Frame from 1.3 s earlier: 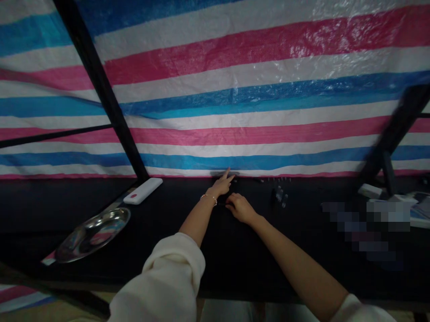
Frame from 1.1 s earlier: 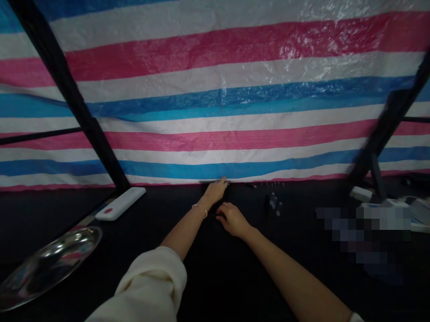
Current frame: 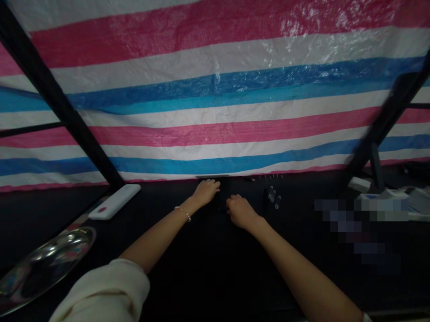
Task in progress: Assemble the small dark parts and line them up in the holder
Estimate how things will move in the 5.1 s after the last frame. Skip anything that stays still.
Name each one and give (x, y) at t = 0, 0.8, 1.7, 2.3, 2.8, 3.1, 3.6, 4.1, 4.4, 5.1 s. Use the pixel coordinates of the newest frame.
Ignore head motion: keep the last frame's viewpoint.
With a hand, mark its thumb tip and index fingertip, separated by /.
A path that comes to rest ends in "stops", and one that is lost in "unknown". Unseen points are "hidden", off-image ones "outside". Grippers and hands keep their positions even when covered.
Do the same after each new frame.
small dark cylindrical part: (227, 208) (221, 211) stops
small dark cylindrical part: (250, 179) (250, 179) (250, 179) hidden hidden hidden hidden (244, 184) (243, 189) (226, 213)
left hand: (218, 190)/(218, 190) (217, 221)/(215, 217) (205, 222)/(201, 207) (196, 209)/(196, 200) (192, 206)/(194, 201) stops
right hand: (231, 211)/(227, 210) (221, 215)/(221, 212) (226, 221)/(221, 211) (243, 197)/(240, 190) (249, 182)/(248, 180) (248, 180)/(247, 179) (248, 181)/(248, 178) (246, 187)/(245, 182) (246, 190)/(244, 186) (228, 218)/(228, 217)

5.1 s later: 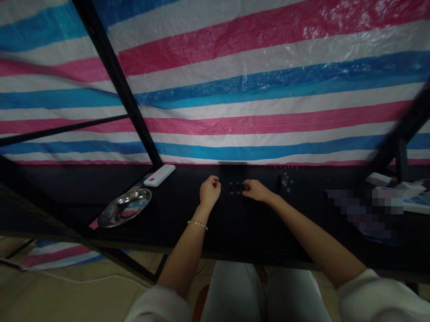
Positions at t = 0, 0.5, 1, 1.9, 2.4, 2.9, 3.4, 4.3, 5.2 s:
small dark cylindrical part: (279, 184) (279, 184) (279, 184) (279, 184) (279, 184) (265, 187) (262, 189) (263, 191) (267, 194)
left hand: (217, 183)/(219, 179) (217, 183)/(219, 180) (218, 183)/(219, 180) (271, 194)/(273, 187) (284, 190)/(281, 187) (271, 186)/(269, 187) (267, 188)/(264, 185) (265, 189)/(263, 189) (272, 195)/(270, 194)
right hand: (244, 193)/(244, 192) (244, 194)/(245, 193) (246, 194)/(246, 193) (292, 191)/(298, 196) (286, 189)/(288, 188) (281, 182)/(278, 180) (270, 194)/(266, 189) (271, 194)/(265, 189) (274, 199)/(264, 186)

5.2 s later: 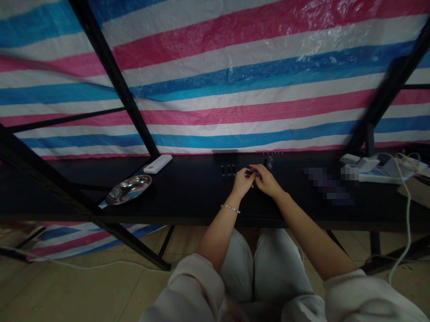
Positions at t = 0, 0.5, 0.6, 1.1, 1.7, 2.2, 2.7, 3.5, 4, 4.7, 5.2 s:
small dark cylindrical part: (251, 173) (251, 176) (251, 176) (250, 173) (239, 169) stops
left hand: (257, 174)/(255, 174) (253, 178)/(253, 178) (251, 180)/(252, 179) (247, 182)/(246, 183) (249, 184)/(249, 186) stops
right hand: (258, 177)/(249, 166) (254, 176)/(249, 169) (251, 178)/(249, 174) (250, 174)/(250, 173) (241, 172)/(239, 171) (241, 176)/(241, 176) (260, 184)/(257, 181) (268, 169)/(271, 168) (275, 163)/(274, 165) (264, 163)/(264, 163) (264, 162)/(264, 162)

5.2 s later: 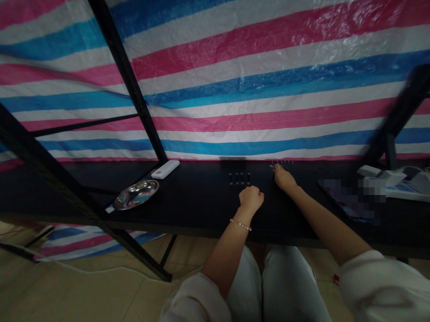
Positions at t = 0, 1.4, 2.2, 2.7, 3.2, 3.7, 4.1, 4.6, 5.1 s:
small dark cylindrical part: (273, 169) (262, 181) (263, 186) (261, 186) (263, 188) (257, 179) stops
left hand: (259, 193)/(259, 197) (264, 182)/(266, 179) (267, 189)/(269, 186) (261, 189)/(262, 188) (262, 193)/(262, 193) (265, 197)/(264, 202) stops
right hand: (274, 170)/(273, 170) (269, 184)/(263, 182) (268, 192)/(259, 178) (266, 189)/(261, 185) (262, 189)/(264, 191) (256, 181)/(258, 183) (255, 184)/(257, 184) (282, 186)/(287, 183) (271, 173)/(275, 172)

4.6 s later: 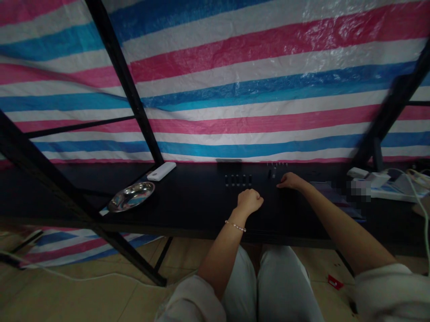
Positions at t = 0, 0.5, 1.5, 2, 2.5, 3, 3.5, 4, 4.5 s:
small dark cylindrical part: (270, 174) (269, 173) (257, 184) (257, 184) (258, 185) (258, 188) (256, 187) (258, 187) (263, 183)
left hand: (259, 199)/(258, 205) (259, 200)/(259, 205) (259, 185)/(261, 181) (260, 185)/(259, 182) (262, 186)/(261, 183) (262, 190)/(262, 187) (259, 188)/(260, 185) (259, 189)/(258, 182) (263, 195)/(262, 200)
right hand: (277, 188)/(281, 185) (266, 175)/(270, 174) (262, 186)/(255, 181) (263, 185)/(259, 178) (264, 186)/(260, 180) (264, 190)/(258, 176) (261, 190)/(253, 180) (262, 188)/(258, 190) (261, 186)/(263, 190)

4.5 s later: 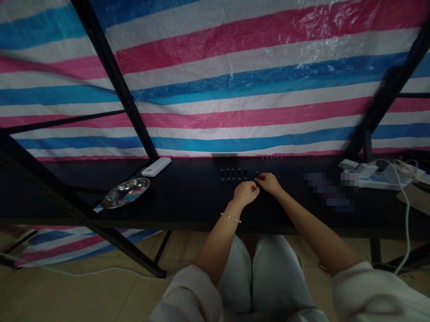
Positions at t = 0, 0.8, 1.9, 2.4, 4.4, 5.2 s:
right hand: (256, 179)/(258, 183) (250, 179)/(255, 181) (290, 177)/(297, 167) (292, 177)/(298, 167) (255, 174)/(255, 174) (257, 179)/(254, 176)

